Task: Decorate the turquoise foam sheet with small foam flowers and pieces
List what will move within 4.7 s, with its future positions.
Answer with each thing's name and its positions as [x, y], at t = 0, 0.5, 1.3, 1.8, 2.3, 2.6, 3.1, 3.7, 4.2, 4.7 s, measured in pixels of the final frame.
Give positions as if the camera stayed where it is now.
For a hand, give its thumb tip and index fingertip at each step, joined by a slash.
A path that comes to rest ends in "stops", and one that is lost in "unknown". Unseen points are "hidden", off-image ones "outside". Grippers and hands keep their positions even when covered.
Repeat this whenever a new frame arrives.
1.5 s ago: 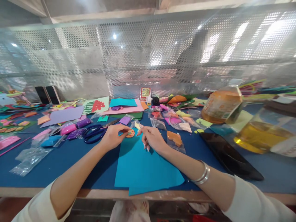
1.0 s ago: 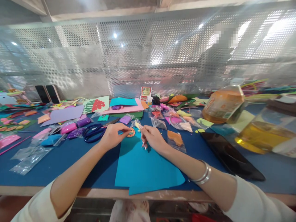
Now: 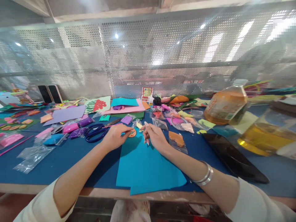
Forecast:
left hand: [132, 132]/[134, 131] [134, 136]/[137, 136] [136, 141]/[141, 136] [135, 143]/[143, 128] [133, 144]/[141, 126] [136, 145]/[144, 129] [137, 146]/[144, 131] [139, 137]/[141, 134] [136, 134]/[136, 133] [135, 133]/[137, 132]
right hand: [144, 123]/[142, 131] [144, 127]/[144, 133] [150, 128]/[146, 128] [148, 132]/[144, 133] [147, 133]/[143, 135] [147, 132]/[143, 135] [147, 130]/[143, 131] [138, 126]/[134, 133] [136, 132]/[135, 140] [141, 126]/[142, 134]

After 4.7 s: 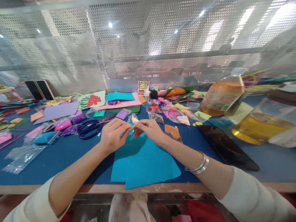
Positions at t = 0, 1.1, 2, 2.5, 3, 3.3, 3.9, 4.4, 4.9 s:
left hand: [129, 128]/[130, 127] [130, 129]/[131, 128] [131, 130]/[132, 129] [131, 132]/[132, 133] [131, 134]/[132, 134] [131, 133]/[133, 133] [131, 134]/[133, 134] [132, 137]/[135, 133] [135, 144]/[136, 132]
right hand: [134, 121]/[136, 129] [141, 118]/[141, 124] [138, 120]/[139, 126] [138, 120]/[139, 127] [138, 121]/[139, 127] [138, 121]/[139, 127] [136, 124]/[138, 128] stops

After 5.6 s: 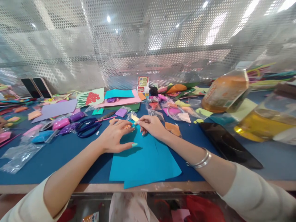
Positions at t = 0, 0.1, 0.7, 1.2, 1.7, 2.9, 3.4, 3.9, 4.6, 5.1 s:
left hand: [134, 145]/[136, 131] [134, 145]/[137, 131] [133, 145]/[135, 129] [132, 153]/[134, 133] [133, 154]/[135, 134] [131, 139]/[133, 128] [129, 136]/[131, 135] [129, 135]/[130, 133] [127, 131]/[123, 131] [127, 130]/[128, 129]
right hand: [138, 123]/[138, 125] [138, 123]/[138, 126] [137, 123]/[137, 126] [138, 122]/[138, 125] [137, 122]/[137, 125] [137, 124]/[137, 120] [128, 135]/[124, 128] [126, 132]/[123, 140] [143, 111]/[145, 119] [141, 115]/[138, 120]

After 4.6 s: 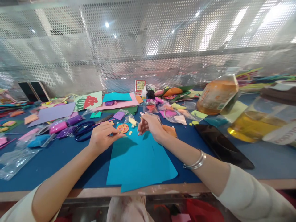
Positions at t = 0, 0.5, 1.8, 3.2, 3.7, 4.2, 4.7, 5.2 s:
left hand: [124, 133]/[121, 134] [124, 133]/[125, 132] [119, 124]/[119, 122] [117, 124]/[116, 121] [115, 120]/[115, 120] [119, 123]/[119, 120] [123, 128]/[122, 126] [123, 127]/[123, 125]
right hand: [141, 114]/[142, 122] [138, 118]/[136, 123] [135, 120]/[135, 125] [134, 122]/[134, 128] [135, 123]/[134, 128] [135, 121]/[134, 128] [135, 122]/[134, 128] [132, 124]/[133, 127]

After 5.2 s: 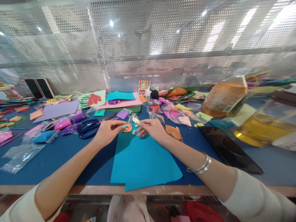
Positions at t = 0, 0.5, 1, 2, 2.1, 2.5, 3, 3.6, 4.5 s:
left hand: [127, 126]/[127, 124] [128, 130]/[128, 129] [134, 133]/[135, 134] [131, 144]/[136, 136] [131, 147]/[136, 138] [134, 150]/[137, 136] [136, 151]/[139, 136] [136, 135]/[137, 134] [123, 125]/[127, 122]
right hand: [137, 123]/[137, 126] [141, 118]/[142, 122] [142, 116]/[144, 124] [142, 118]/[143, 125] [142, 118]/[143, 125] [142, 118]/[143, 125] [141, 119]/[143, 126] [131, 129]/[139, 144] [143, 116]/[143, 121]

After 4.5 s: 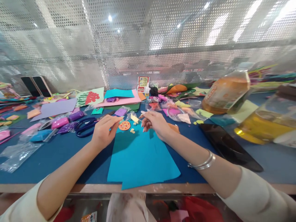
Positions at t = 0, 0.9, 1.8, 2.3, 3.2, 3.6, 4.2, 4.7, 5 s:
left hand: [120, 123]/[124, 121] [125, 128]/[127, 128] [130, 132]/[132, 130] [124, 125]/[126, 124] [124, 124]/[126, 122] [121, 119]/[122, 118] [124, 126]/[127, 122] [126, 128]/[126, 128] [126, 128]/[129, 125]
right hand: [141, 114]/[141, 119] [132, 121]/[135, 129] [128, 124]/[133, 139] [136, 117]/[138, 124] [137, 123]/[133, 122] [137, 124]/[133, 123] [140, 118]/[139, 126] [139, 120]/[137, 126] [139, 121]/[137, 126]

